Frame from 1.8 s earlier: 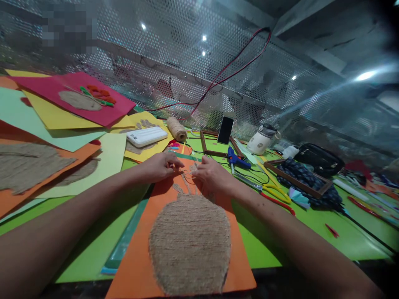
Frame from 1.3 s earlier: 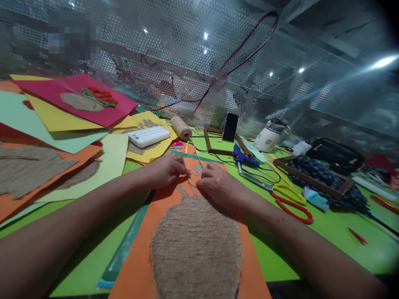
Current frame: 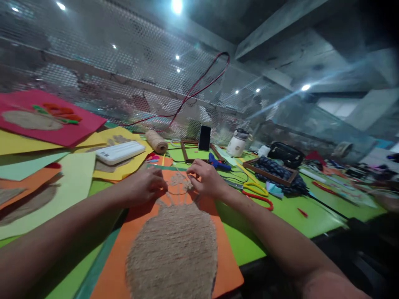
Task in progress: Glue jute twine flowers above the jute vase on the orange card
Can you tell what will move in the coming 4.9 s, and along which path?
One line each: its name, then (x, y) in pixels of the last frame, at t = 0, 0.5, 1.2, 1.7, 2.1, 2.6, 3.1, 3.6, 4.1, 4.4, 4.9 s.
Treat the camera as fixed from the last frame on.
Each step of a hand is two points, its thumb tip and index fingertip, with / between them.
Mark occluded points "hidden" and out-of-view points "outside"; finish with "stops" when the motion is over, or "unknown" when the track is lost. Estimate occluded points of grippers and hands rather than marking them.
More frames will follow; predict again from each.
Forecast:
blue hot glue gun: (216, 163) (216, 162) (215, 163) (223, 147) (199, 162) (184, 178) (183, 179) (185, 178) (182, 178) (183, 179) (186, 177)
jute twine strand: (178, 189) (178, 188) (184, 190) (185, 185) (175, 181) (166, 184) stops
left hand: (167, 189)/(167, 192) (164, 182)/(160, 184) (178, 192)/(174, 197) (176, 189)/(172, 195) (171, 181)/(166, 185) (169, 180)/(164, 184) (170, 180)/(165, 184) stops
right hand: (190, 176)/(186, 176) (225, 162)/(221, 161) (221, 168)/(219, 163) (225, 154)/(225, 146) (206, 168)/(203, 171) (189, 184)/(192, 188) (189, 184)/(190, 188) (190, 183)/(195, 188) (189, 183)/(191, 188) (189, 183)/(192, 188) (191, 182)/(198, 188)

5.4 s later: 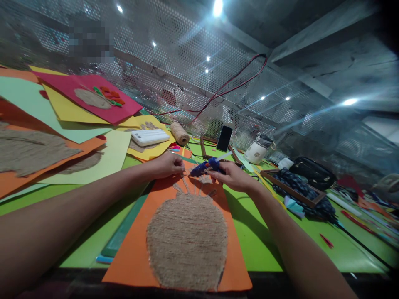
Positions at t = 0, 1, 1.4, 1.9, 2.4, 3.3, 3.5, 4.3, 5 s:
right hand: (207, 173)/(213, 180) (207, 174)/(210, 179) (207, 176)/(207, 179) (206, 175)/(206, 178) (204, 174)/(205, 178) (202, 174)/(201, 174) (202, 174)/(200, 174) (204, 174)/(205, 177) (205, 177)/(206, 180)

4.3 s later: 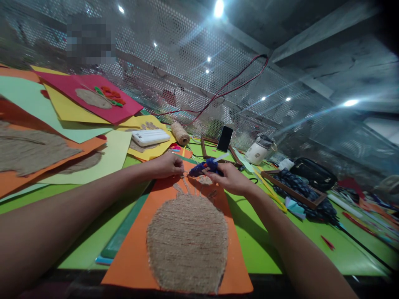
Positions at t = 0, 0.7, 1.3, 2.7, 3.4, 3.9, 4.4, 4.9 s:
blue hot glue gun: (203, 168) (202, 170) (202, 168) (202, 169) (210, 162) (230, 155) (230, 162) (230, 162)
jute twine strand: (183, 174) (183, 174) (183, 175) (183, 175) (185, 174) (192, 173) (193, 180) (187, 184)
left hand: (184, 173)/(181, 175) (185, 173)/(181, 175) (186, 173)/(181, 176) (186, 173)/(181, 176) (185, 173)/(181, 176) (186, 171)/(181, 174) (184, 179)/(182, 183) (181, 181)/(178, 188)
right hand: (205, 174)/(205, 178) (205, 177)/(207, 180) (203, 175)/(208, 180) (204, 175)/(205, 179) (212, 168)/(216, 176) (229, 159)/(229, 156) (214, 161)/(211, 161) (188, 176)/(188, 176)

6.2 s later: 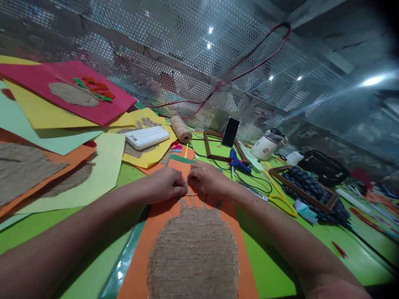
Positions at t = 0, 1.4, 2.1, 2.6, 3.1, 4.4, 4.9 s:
jute twine strand: (191, 192) (193, 191) (193, 186) (196, 185) (195, 173) (188, 181) (188, 181)
left hand: (184, 190)/(181, 197) (183, 192)/(186, 193) (187, 183)/(183, 184) (178, 151)/(177, 150) (197, 175)/(197, 172) (184, 180)/(179, 181) (182, 180)/(176, 180)
right hand: (191, 181)/(192, 186) (199, 171)/(199, 175) (205, 182)/(200, 182) (204, 175)/(201, 166) (195, 177)/(193, 175) (195, 187)/(191, 189) (193, 187)/(191, 189)

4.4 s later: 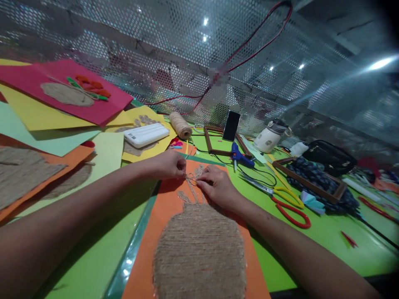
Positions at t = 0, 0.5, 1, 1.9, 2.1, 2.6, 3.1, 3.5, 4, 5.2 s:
jute twine strand: (190, 177) (190, 177) (189, 178) (190, 179) (191, 180) (189, 176) (188, 177) (190, 176) (187, 164) (195, 182)
right hand: (197, 182)/(194, 185) (196, 183)/(193, 185) (195, 183)/(192, 185) (198, 183)/(200, 183) (199, 184)/(202, 186) (197, 179)/(193, 182) (193, 181)/(189, 182) (202, 174)/(195, 174) (195, 169)/(182, 164) (205, 184)/(204, 187)

